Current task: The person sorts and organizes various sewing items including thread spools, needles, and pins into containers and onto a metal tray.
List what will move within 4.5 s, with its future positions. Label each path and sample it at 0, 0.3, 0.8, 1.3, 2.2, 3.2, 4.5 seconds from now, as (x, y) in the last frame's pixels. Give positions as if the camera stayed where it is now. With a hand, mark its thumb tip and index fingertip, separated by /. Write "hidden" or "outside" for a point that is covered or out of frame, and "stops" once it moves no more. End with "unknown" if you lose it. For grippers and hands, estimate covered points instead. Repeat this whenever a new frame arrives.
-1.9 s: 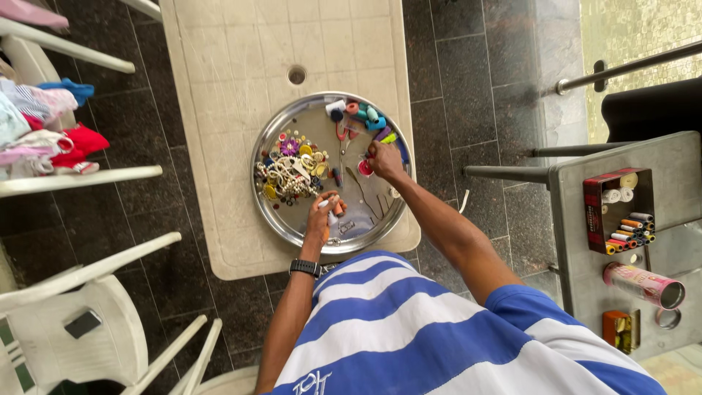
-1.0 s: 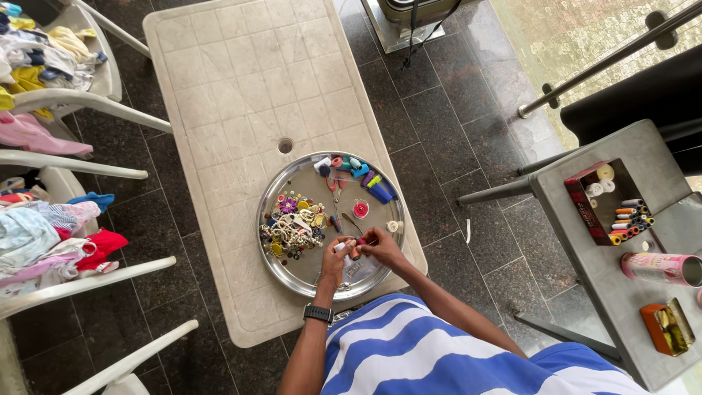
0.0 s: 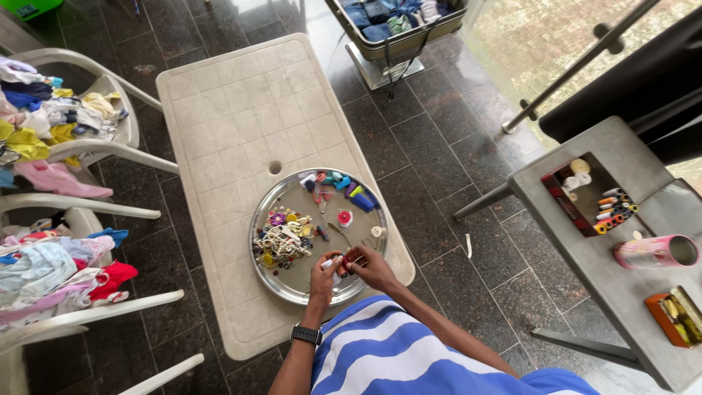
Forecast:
small white thread spool: (328, 264) (362, 257) (441, 273) (502, 292) (544, 261) (593, 233) (621, 224)
peach thread spool: (341, 270) (373, 265) (447, 282) (503, 304) (542, 274) (593, 245) (649, 230)
magenta thread spool: (351, 261) (386, 260) (466, 276) (521, 301) (561, 276) (608, 247) (657, 231)
left hand: (340, 259)/(340, 254) (374, 254)/(374, 249) (453, 271)/(452, 264) (514, 295)/(510, 289) (554, 265)/(551, 266) (604, 240)/(594, 237) (622, 224)/(614, 227)
right hand: (348, 266)/(347, 258) (383, 263)/(385, 255) (462, 282)/(466, 272) (520, 308)/(523, 298) (558, 278)/(563, 273) (600, 246)/(610, 241) (662, 231)/(653, 230)

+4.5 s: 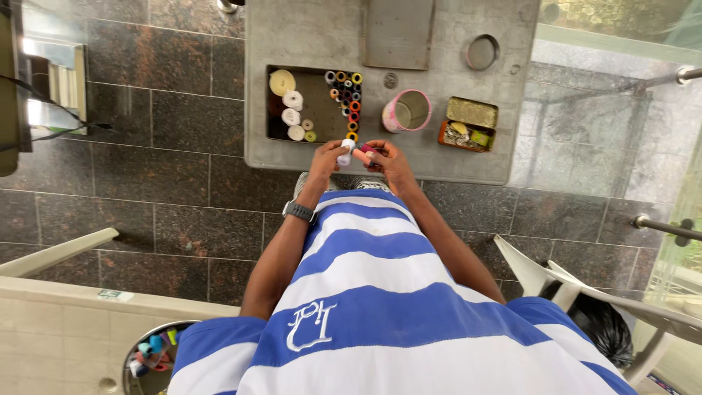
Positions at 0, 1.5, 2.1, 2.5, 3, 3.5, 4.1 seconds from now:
small white thread spool: (346, 151) (332, 132) stops
peach thread spool: (362, 157) (345, 115) (342, 119) (332, 115) hidden hidden hidden
magenta thread spool: (369, 149) (357, 120) (352, 123) (347, 120) (350, 124) (357, 137) (356, 136)
left hand: (346, 148)/(348, 145) (335, 119)/(326, 129) (329, 123)/(330, 108) (333, 120)/(335, 100) (329, 118)/(329, 105) (327, 115)/(334, 109) (332, 119)/(335, 115)
right hand: (369, 152)/(367, 144) (352, 113)/(353, 108) (344, 118)/(350, 112) (338, 115)/(345, 110) (350, 119)/(351, 119) (358, 131)/(358, 130) (357, 130)/(357, 130)

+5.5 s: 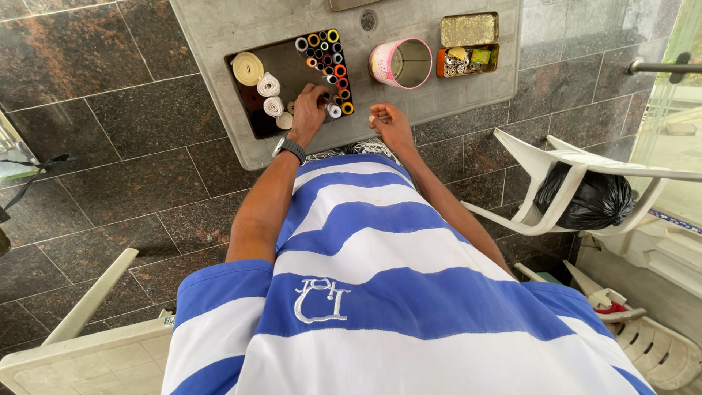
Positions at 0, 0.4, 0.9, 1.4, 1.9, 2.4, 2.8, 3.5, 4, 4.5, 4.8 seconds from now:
left hand: (321, 102)/(326, 94) (319, 105)/(326, 94) (319, 108)/(325, 95) (320, 104)/(320, 88) (325, 120)/(317, 105) (363, 149)/(354, 137) (406, 194)/(397, 181) (372, 297)/(363, 285) (340, 366)/(331, 358) outside/(325, 394) outside/(328, 391)
right hand: (371, 119)/(372, 110) (384, 127)/(385, 120) (376, 123)/(377, 116) (384, 126)/(384, 119) (390, 120)/(388, 111) (400, 142)/(395, 130) (443, 191)/(426, 168) (397, 306)/(378, 280) (374, 393)/(350, 364) outside/(330, 389) outside

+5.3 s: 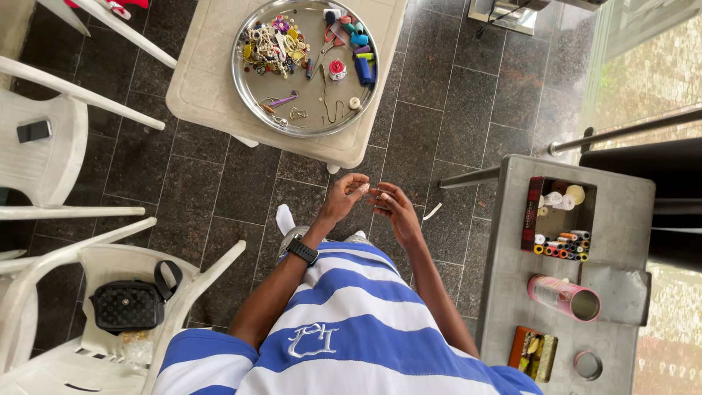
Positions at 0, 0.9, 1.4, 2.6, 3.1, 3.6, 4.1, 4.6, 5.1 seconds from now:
slim dark grey thread spool: (309, 68) (309, 68) (309, 68) (309, 68) (309, 68) (309, 68) (329, 85) (335, 107) (324, 106)
left hand: (366, 187)/(368, 179) (297, 184)/(300, 178) (299, 175)/(302, 169) (318, 120)/(322, 118) (338, 120)/(336, 117) (343, 127)/(327, 107) (338, 125)/(332, 113) (339, 137)/(341, 129) (332, 130)/(334, 131)
right hand: (384, 194)/(379, 185) (308, 187)/(307, 182) (313, 174)/(311, 170) (328, 107)/(327, 107) (351, 103)/(349, 106) (358, 118)/(354, 123) (360, 130)/(357, 134) (348, 129)/(346, 132) (363, 94)/(366, 92)

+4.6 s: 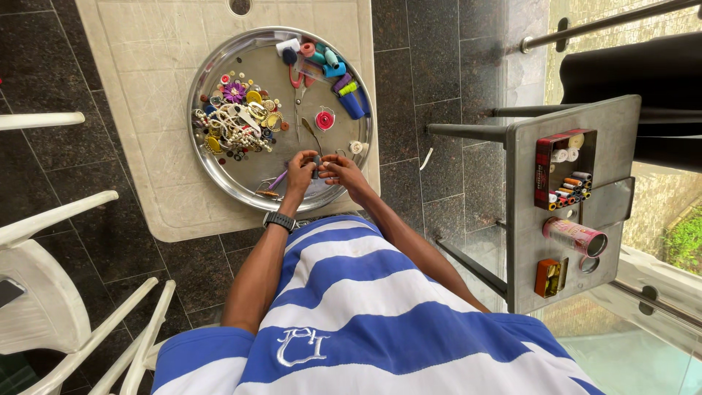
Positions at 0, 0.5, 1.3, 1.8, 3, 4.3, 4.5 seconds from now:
slim dark grey thread spool: (316, 165) (303, 170) (293, 169) hidden (292, 172) (335, 175) (336, 182)
purple thread spool: (342, 82) (342, 82) (342, 82) (331, 92) (339, 96) (344, 177) (345, 184)
lime green thread spool: (348, 89) (348, 89) (348, 89) (340, 99) hidden (363, 172) (368, 175)
left hand: (315, 161)/(316, 150) (307, 156)/(309, 153) (294, 158)/(297, 155) (292, 160)/(295, 158) (295, 160)/(298, 158) (331, 151)/(342, 152) (329, 161)/(339, 162)
right hand: (326, 164)/(324, 159) (346, 108)/(349, 102) (352, 106)/(362, 87) (344, 107)/(342, 83) (345, 108)/(349, 94) (342, 170)/(345, 161) (350, 167)/(352, 154)

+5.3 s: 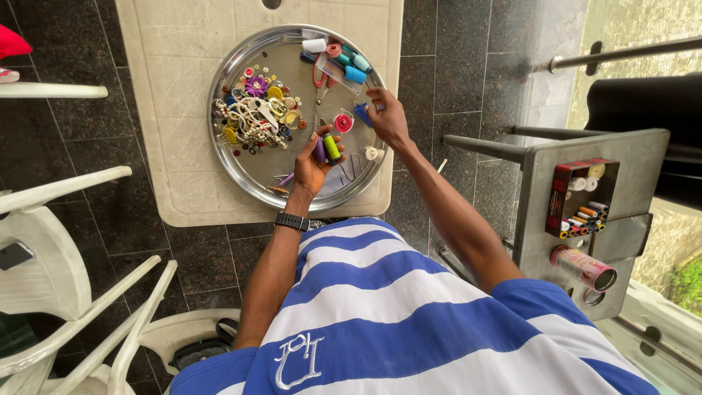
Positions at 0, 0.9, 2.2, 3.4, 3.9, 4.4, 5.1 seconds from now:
purple thread spool: (319, 150) (298, 139) (320, 156) (317, 117) (295, 95) (289, 102) (343, 165)
lime green thread spool: (331, 148) (311, 133) (332, 168) (322, 134) (298, 114) (286, 119) (338, 181)
sky blue thread spool: (355, 75) (360, 81) (345, 160) (342, 134) (312, 112) (298, 122) (365, 201)
left hand: (313, 135)/(328, 128) (289, 123)/(305, 116) (333, 156)/(334, 146) (330, 119)/(337, 115) (308, 97)/(314, 94) (301, 109)/(307, 109) (353, 178)/(359, 175)
right hand: (367, 107)/(368, 94) (362, 92)/(368, 77) (341, 169)/(344, 155) (331, 140)/(340, 129) (299, 126)/(317, 111) (287, 130)/(305, 120) (349, 197)/(362, 187)

